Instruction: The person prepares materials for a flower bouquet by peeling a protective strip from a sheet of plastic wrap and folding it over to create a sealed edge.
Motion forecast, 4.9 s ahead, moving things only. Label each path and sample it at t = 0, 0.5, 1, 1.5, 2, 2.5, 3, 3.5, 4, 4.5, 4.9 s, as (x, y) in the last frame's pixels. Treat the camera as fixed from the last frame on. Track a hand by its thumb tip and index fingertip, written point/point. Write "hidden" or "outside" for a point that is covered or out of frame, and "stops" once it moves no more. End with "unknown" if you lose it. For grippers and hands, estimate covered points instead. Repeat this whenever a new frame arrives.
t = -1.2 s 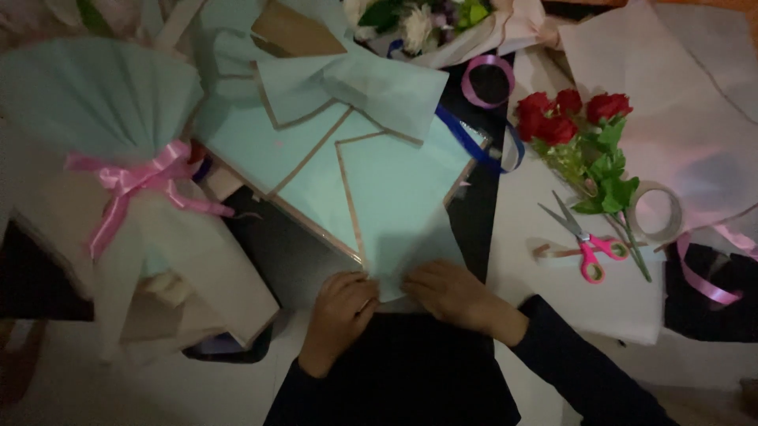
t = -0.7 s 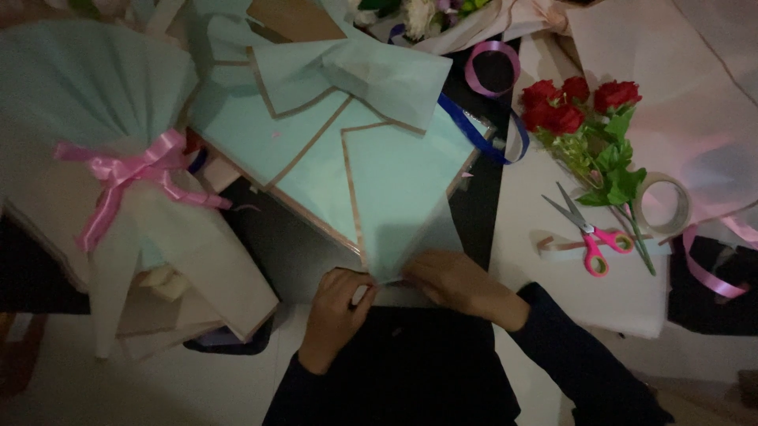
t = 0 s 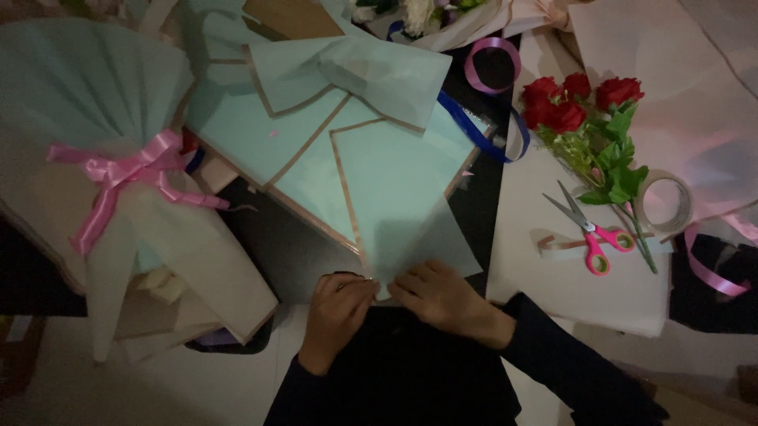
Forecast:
small mint wrapping sheet with gold border: (403, 213) (405, 209) (408, 219) (399, 230) (461, 319) (490, 266) (498, 222) (432, 214) (428, 221) (429, 225) (442, 283)
left hand: (372, 292)/(378, 286) (373, 293)/(374, 283) (371, 286)/(376, 281) (383, 284)/(382, 278) (402, 287)/(398, 263) (366, 266)/(364, 258) (320, 171)/(307, 143) (407, 319)/(402, 299) (395, 306)/(396, 303) (388, 298)/(386, 289) (436, 308)/(436, 300)
right hand: (402, 297)/(391, 288) (393, 299)/(386, 291) (396, 302)/(388, 293) (449, 290)/(440, 278) (542, 240)/(550, 241) (578, 178)/(582, 191) (590, 272)/(573, 262) (428, 314)/(413, 302) (432, 303)/(425, 296) (432, 301)/(420, 298) (511, 313)/(506, 286)

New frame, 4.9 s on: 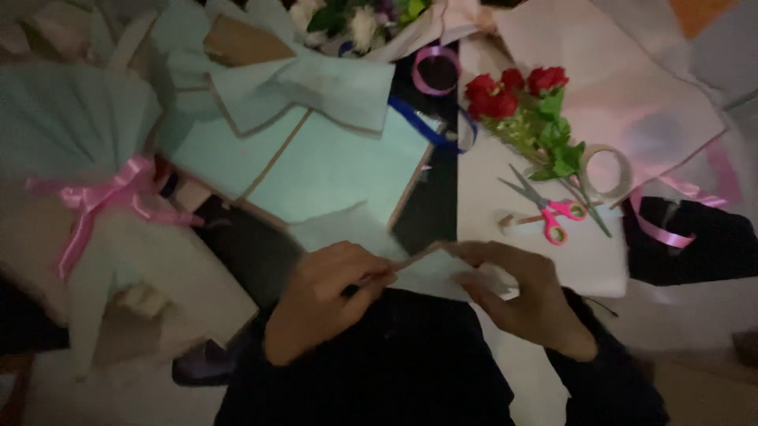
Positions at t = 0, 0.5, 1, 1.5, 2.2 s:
small mint wrapping sheet with gold border: (397, 254) (431, 258) (442, 240) (435, 233) (436, 240)
left hand: (391, 275)/(391, 268) (435, 246)/(436, 237) (465, 203)/(461, 207) (466, 208)/(464, 208) (456, 193)/(449, 200)
right hand: (463, 274)/(456, 251) (470, 227)/(473, 208) (484, 213)/(476, 208) (476, 208)/(464, 220) (489, 262)/(458, 216)

